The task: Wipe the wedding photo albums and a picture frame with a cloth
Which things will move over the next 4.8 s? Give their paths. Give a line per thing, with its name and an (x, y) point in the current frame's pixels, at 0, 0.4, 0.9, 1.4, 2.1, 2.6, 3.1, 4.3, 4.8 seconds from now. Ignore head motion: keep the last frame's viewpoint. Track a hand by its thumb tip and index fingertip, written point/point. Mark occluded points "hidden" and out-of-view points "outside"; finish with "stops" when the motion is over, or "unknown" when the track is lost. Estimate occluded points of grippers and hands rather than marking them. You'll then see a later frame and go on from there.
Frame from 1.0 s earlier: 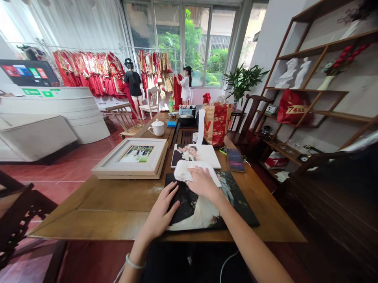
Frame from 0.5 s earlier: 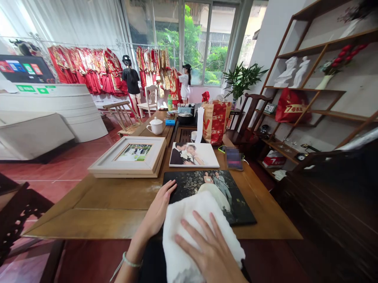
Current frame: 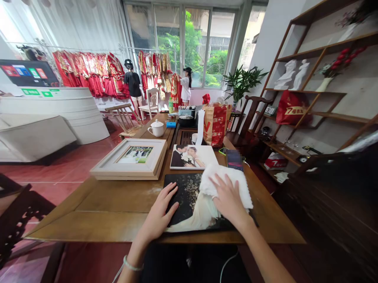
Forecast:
white cloth: (227, 186) (227, 217) (211, 199) (234, 182) (231, 180) (189, 174) (214, 173) (224, 174) (233, 212)
right hand: (218, 201)/(208, 180) (237, 250)/(206, 215) (211, 223)/(192, 193) (230, 195)/(216, 177) (229, 195)/(213, 178) (180, 184)/(176, 174) (208, 182)/(202, 171) (218, 185)/(207, 171) (237, 237)/(211, 206)

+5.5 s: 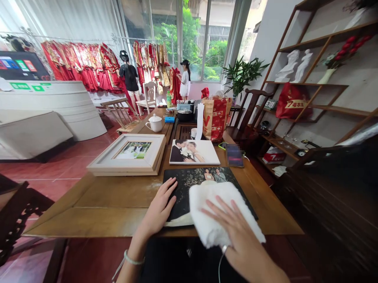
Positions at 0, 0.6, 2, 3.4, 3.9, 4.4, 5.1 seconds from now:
white cloth: (223, 212) (200, 172) (194, 169) (226, 216) (229, 168) (237, 221) (202, 195)
right hand: (230, 245)/(202, 209) (192, 185)/(182, 168) (186, 175)/(185, 168) (241, 247)/(206, 217) (224, 178)/(214, 164) (245, 252)/(211, 215) (204, 221)/(182, 194)

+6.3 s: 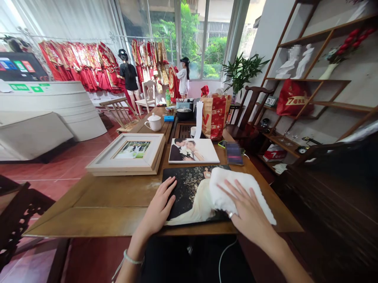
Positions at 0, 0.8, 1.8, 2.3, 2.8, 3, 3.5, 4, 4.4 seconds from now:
white cloth: (239, 194) (231, 176) (199, 170) (202, 169) (208, 199) (218, 220) (215, 173) (227, 215) (203, 172)
right hand: (235, 211)/(216, 185) (224, 187)/(214, 172) (188, 178)/(185, 170) (193, 174)/(191, 167) (212, 226)/(188, 197) (232, 254)/(197, 222) (208, 186)/(198, 169) (242, 248)/(203, 214) (202, 189)/(188, 172)

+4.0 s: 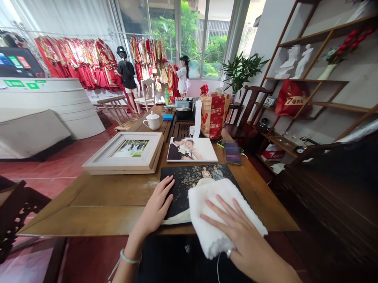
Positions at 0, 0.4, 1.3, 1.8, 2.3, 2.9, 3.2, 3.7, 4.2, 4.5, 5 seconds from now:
white cloth: (224, 215) (201, 172) (228, 174) (241, 217) (219, 174) (229, 206) (221, 176) (178, 169) (228, 171) (204, 201) (243, 199)
right hand: (238, 248)/(200, 213) (200, 189)/(186, 171) (223, 187)/(210, 169) (245, 246)/(215, 207) (209, 185)/(201, 169) (236, 233)/(206, 203) (214, 188)/(204, 173) (172, 180)/(166, 168) (222, 180)/(214, 168) (208, 230)/(183, 198) (242, 215)/(224, 191)

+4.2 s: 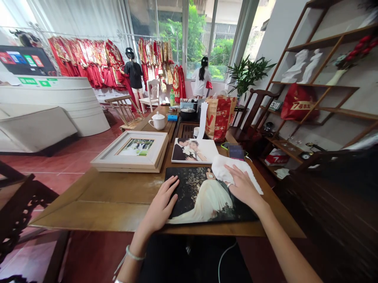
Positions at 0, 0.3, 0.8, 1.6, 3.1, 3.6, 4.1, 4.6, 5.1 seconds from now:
white cloth: (235, 173) (212, 202) (250, 201) (256, 202) (269, 191) (270, 206) (260, 200) (256, 198) (272, 195)
dark wedding photo panel with white back: (207, 195) (208, 195) (208, 195) (181, 217) (188, 204) (199, 204) (203, 200) (204, 198) (207, 199)
left hand: (177, 194)/(182, 181) (177, 194)/(182, 181) (177, 193)/(179, 179) (150, 205)/(129, 183) (157, 215)/(149, 205) (177, 201)/(171, 196) (182, 197)/(177, 193) (180, 198)/(169, 189) (179, 196)/(173, 182)
right hand: (228, 182)/(220, 169) (214, 231)/(190, 197) (249, 218)/(230, 193) (205, 239)/(184, 213) (255, 200)/(251, 185) (278, 200)/(269, 198) (270, 195)/(263, 190) (265, 192)/(258, 188) (285, 191)/(282, 184)

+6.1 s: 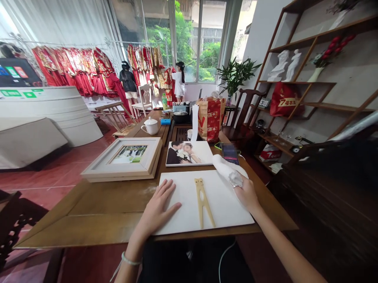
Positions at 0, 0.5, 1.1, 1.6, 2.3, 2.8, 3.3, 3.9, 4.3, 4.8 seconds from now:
white cloth: (230, 171) (226, 174) (228, 173) (240, 210) (243, 221) (227, 193) (214, 185) (216, 206) (190, 212) (194, 211)
left hand: (178, 202)/(178, 185) (177, 200)/(177, 185) (176, 200)/(177, 185) (176, 202)/(177, 186) (176, 202)/(177, 186) (176, 201)/(177, 185) (176, 202)/(177, 185) (169, 196)/(176, 186) (164, 193)/(169, 181) (165, 194)/(169, 182)
right hand: (235, 186)/(227, 170) (233, 184)/(225, 170) (228, 188)/(212, 170) (241, 232)/(217, 203) (248, 248)/(214, 210) (227, 214)/(204, 187) (206, 198)/(195, 177) (215, 230)/(191, 202) (174, 236)/(168, 205) (178, 236)/(173, 205)

